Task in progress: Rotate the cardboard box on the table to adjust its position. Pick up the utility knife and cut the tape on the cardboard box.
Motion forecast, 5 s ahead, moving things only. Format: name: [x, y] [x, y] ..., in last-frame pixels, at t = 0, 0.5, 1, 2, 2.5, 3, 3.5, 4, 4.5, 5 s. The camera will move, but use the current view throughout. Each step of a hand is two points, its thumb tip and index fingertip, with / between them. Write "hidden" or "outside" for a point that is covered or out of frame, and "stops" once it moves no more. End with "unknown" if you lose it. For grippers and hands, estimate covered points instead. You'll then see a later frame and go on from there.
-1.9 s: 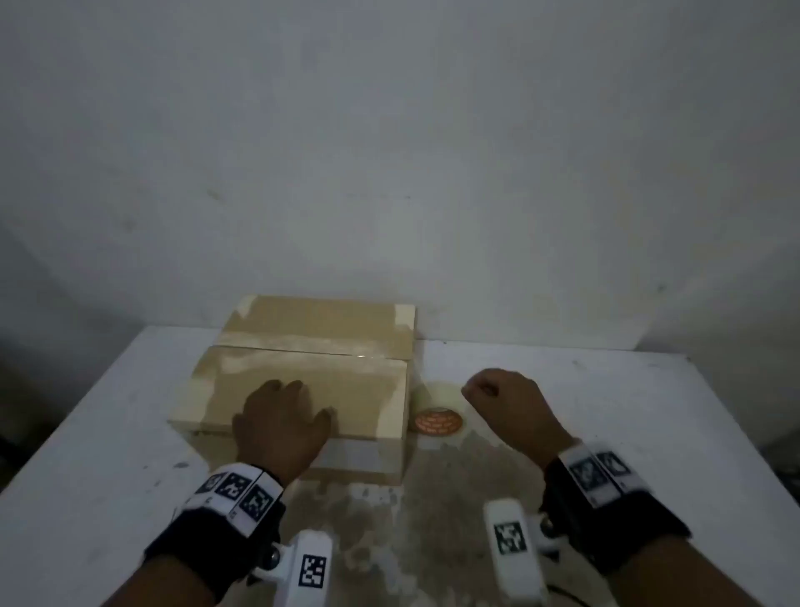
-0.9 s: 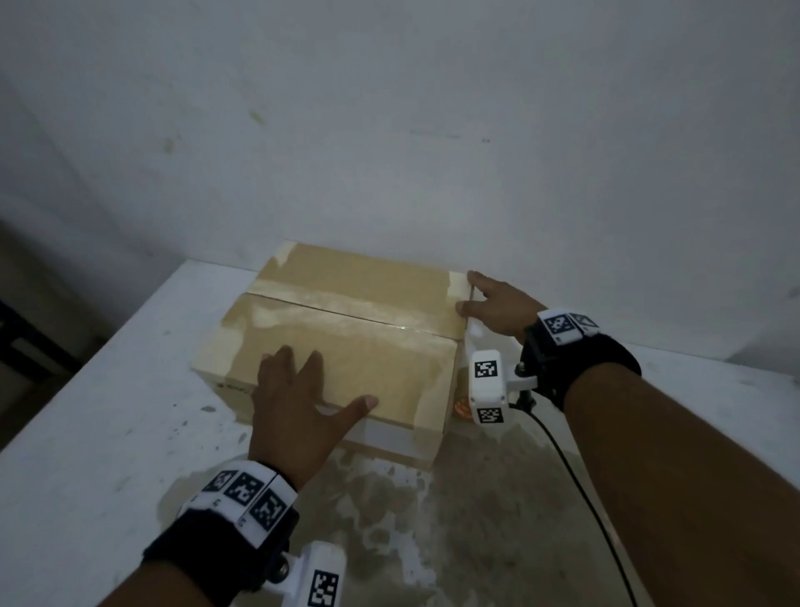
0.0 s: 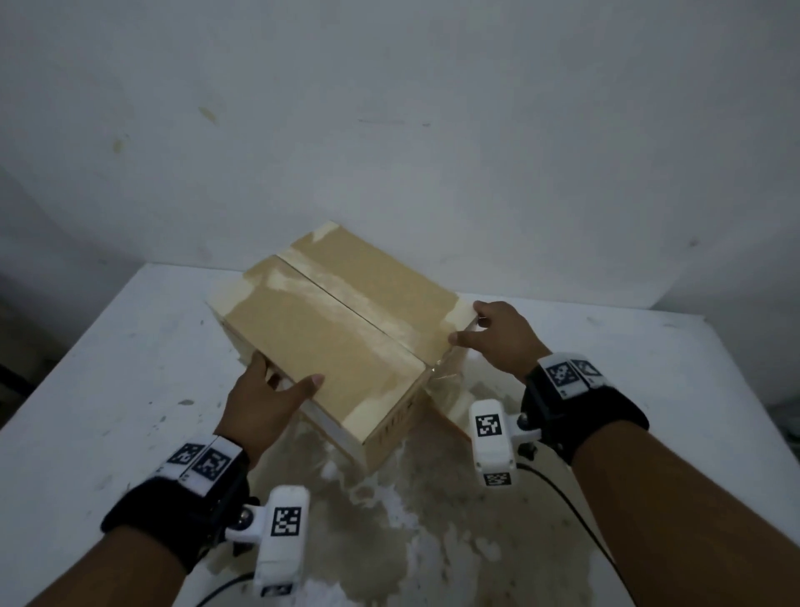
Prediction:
brown cardboard box: [344, 338] [350, 373] [346, 364] stops
roll of transparent tape: [455, 403] [455, 403] [455, 403] [455, 403] [455, 403] [455, 403] [467, 480] [462, 500] stops
utility knife with yellow end: hidden [602, 426] [602, 426] [623, 441] [519, 564] [495, 568] [513, 539] [518, 510] [504, 492] [502, 480]
left hand: [327, 374]/[280, 346] [305, 412]/[289, 368] [411, 422]/[401, 365] [434, 437]/[426, 386] [423, 427]/[429, 393] [453, 528]/[428, 533] [454, 479]/[460, 528] [452, 486]/[450, 496] [449, 485]/[448, 485] [454, 484]/[454, 493]
right hand: [445, 338]/[470, 338] [456, 385]/[488, 391] [575, 425]/[583, 423] [605, 464]/[616, 449] [514, 533]/[508, 541] [488, 547]/[480, 547] [506, 538]/[493, 507] [510, 511]/[486, 478] [488, 489]/[476, 466] [487, 476]/[483, 458]

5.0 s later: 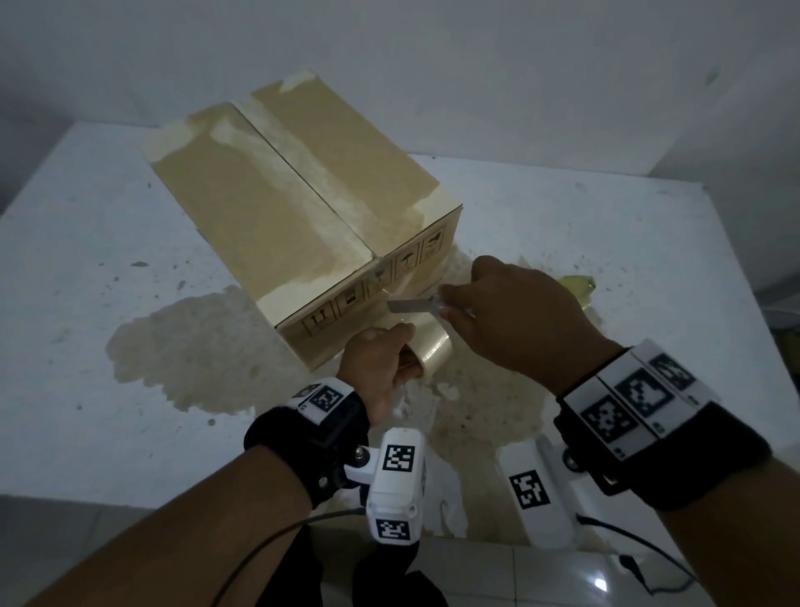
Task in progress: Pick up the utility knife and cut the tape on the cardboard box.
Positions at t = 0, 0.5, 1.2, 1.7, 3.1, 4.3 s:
roll of transparent tape: [426, 347] [426, 345] [425, 348] [425, 350] [426, 360] [417, 360]
left hand: [413, 325]/[413, 334] [411, 323]/[413, 332] [412, 325]/[419, 332] [411, 327]/[417, 332] [399, 322]/[402, 326] [395, 317]/[395, 327]

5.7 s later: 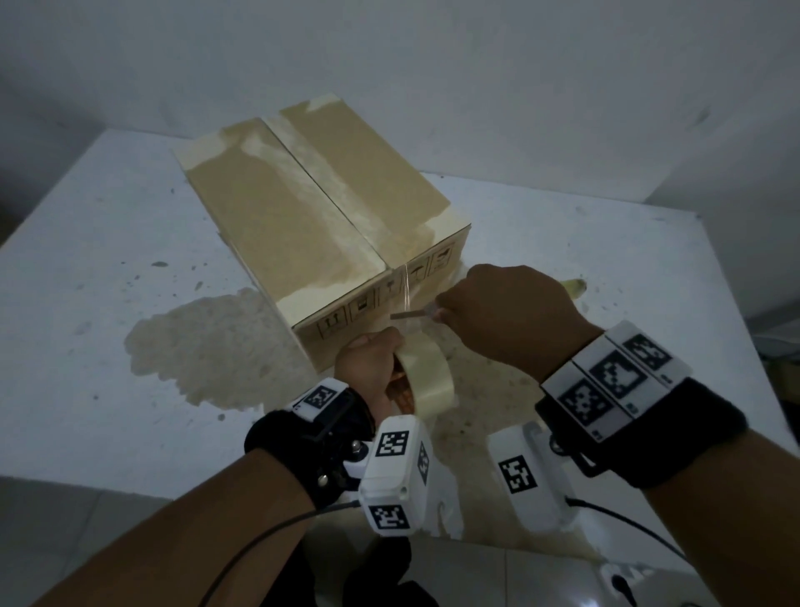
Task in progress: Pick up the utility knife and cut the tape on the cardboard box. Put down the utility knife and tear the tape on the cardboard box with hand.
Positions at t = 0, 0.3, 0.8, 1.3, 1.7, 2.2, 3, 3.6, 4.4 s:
roll of transparent tape: [422, 377] [424, 384] [423, 381] [424, 407] [425, 396] [441, 394] [407, 397] [324, 394] [329, 390]
utility knife with yellow end: [450, 309] [457, 315] [451, 319] [462, 327] [493, 323] [536, 354] [534, 376] stops
left hand: [402, 333]/[402, 342] [405, 341]/[408, 349] [405, 340]/[407, 347] [411, 361]/[414, 370] [410, 359]/[412, 364] [427, 354]/[429, 357] [399, 366]/[407, 369] [329, 346]/[337, 356] [338, 343]/[344, 347]
right hand: [428, 303]/[445, 304] [434, 307]/[451, 308] [451, 310]/[446, 317] [459, 318]/[457, 324] [479, 316]/[498, 326] [541, 372]/[536, 351] [469, 323]/[463, 318] [398, 294]/[424, 248] [383, 292]/[425, 256]

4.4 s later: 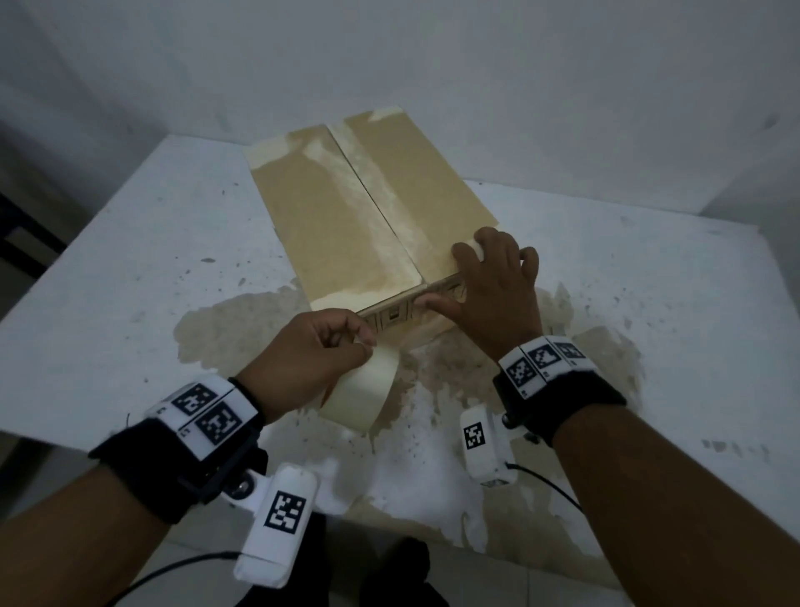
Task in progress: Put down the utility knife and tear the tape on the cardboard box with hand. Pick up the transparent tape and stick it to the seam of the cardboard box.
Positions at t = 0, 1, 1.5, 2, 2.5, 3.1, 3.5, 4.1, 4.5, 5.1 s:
roll of transparent tape: [361, 388] [361, 389] [361, 388] [360, 389] [347, 383] [350, 382] [342, 379] [340, 385] [359, 389] [442, 297]
left hand: [372, 343]/[377, 347] [370, 345]/[375, 350] [370, 343]/[377, 348] [370, 344]/[375, 348] [359, 346]/[365, 352] [358, 351]/[366, 352] [350, 350]/[356, 349] [349, 350]/[354, 354] [376, 326]/[385, 334] [476, 302]/[470, 243]
right hand: [417, 295]/[460, 261] [421, 302]/[460, 256] [406, 314]/[460, 259] [429, 319]/[466, 255] [386, 355]/[410, 308] [399, 360]/[424, 302] [396, 359]/[418, 296] [427, 345]/[423, 332] [389, 345]/[396, 319] [479, 237]/[466, 249]

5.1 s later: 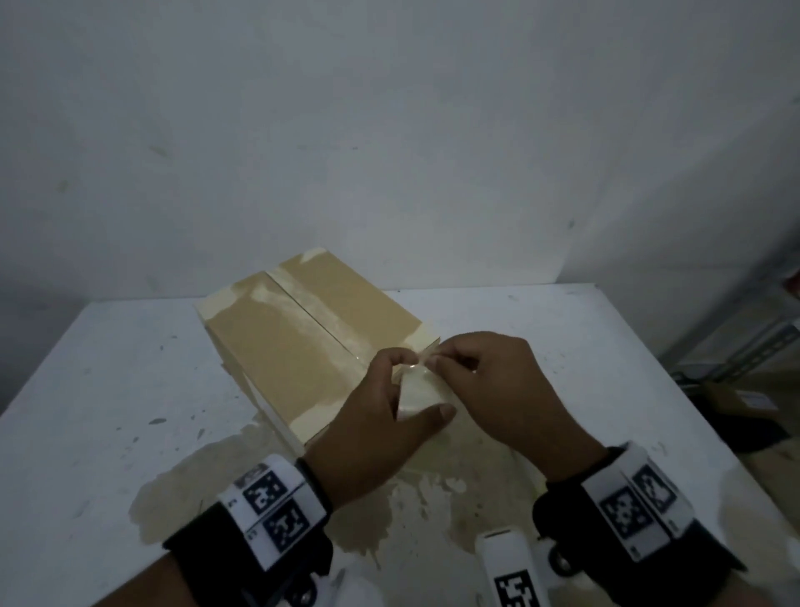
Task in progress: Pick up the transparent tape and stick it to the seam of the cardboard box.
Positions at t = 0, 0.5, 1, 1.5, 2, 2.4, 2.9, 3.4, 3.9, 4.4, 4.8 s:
roll of transparent tape: [422, 403] [432, 382] [424, 432] [393, 429] [390, 430] [392, 433] [392, 436] [392, 438] [394, 435] [386, 426] [387, 427]
left hand: [448, 401]/[431, 361] [465, 375]/[451, 341] [433, 369]/[434, 370] [405, 361]/[408, 372] [404, 367]/[408, 373] [406, 373]/[406, 378] [407, 378]/[408, 380] [407, 380]/[406, 376] [411, 380]/[409, 384] [400, 366]/[399, 374] [402, 370]/[401, 374]
right hand: [434, 355]/[427, 364] [451, 331]/[443, 339] [438, 328]/[438, 342] [421, 327]/[418, 295] [417, 343]/[411, 312] [423, 336]/[416, 315] [419, 340]/[417, 328] [419, 338]/[410, 348] [409, 336]/[406, 343] [415, 332]/[417, 335] [415, 328]/[415, 330]

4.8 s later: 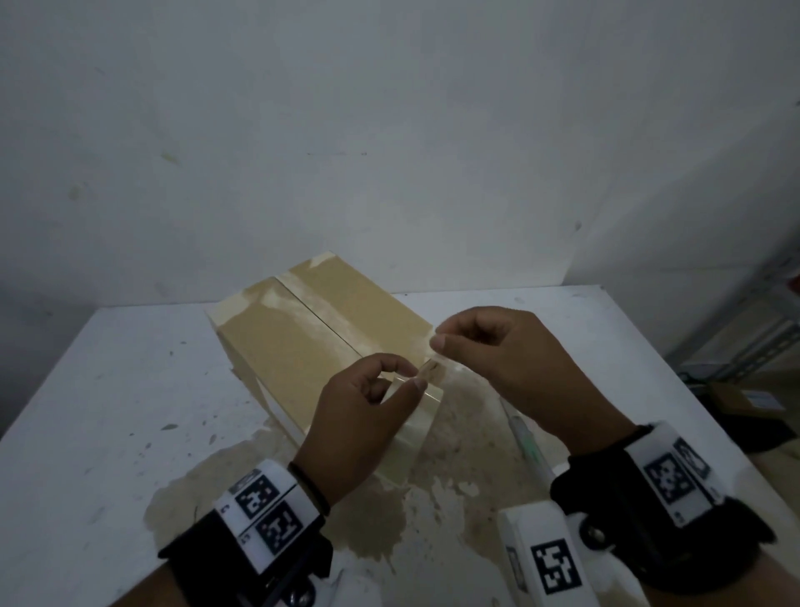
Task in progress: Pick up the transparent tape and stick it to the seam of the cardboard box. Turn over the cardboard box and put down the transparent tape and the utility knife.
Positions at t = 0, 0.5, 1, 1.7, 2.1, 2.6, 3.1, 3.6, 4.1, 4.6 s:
roll of transparent tape: [409, 433] [411, 431] [408, 432] [404, 429] [410, 402] [418, 402] [425, 379] [472, 393] [485, 397] [483, 382]
left hand: [422, 377]/[421, 380] [421, 380]/[421, 376] [416, 381]/[415, 378] [424, 377]/[413, 376] [408, 383]/[379, 316] [412, 397]/[401, 338] [417, 393]/[403, 336] [332, 431]/[348, 381] [313, 463]/[331, 402] [337, 445]/[338, 410]
right hand: [435, 335]/[434, 336] [430, 329]/[431, 340] [454, 335]/[435, 327] [412, 423]/[409, 357] [439, 352]/[429, 362] [443, 354]/[442, 350] [426, 388]/[430, 391] [475, 372]/[471, 396] [484, 381]/[474, 386] [480, 374]/[472, 376]

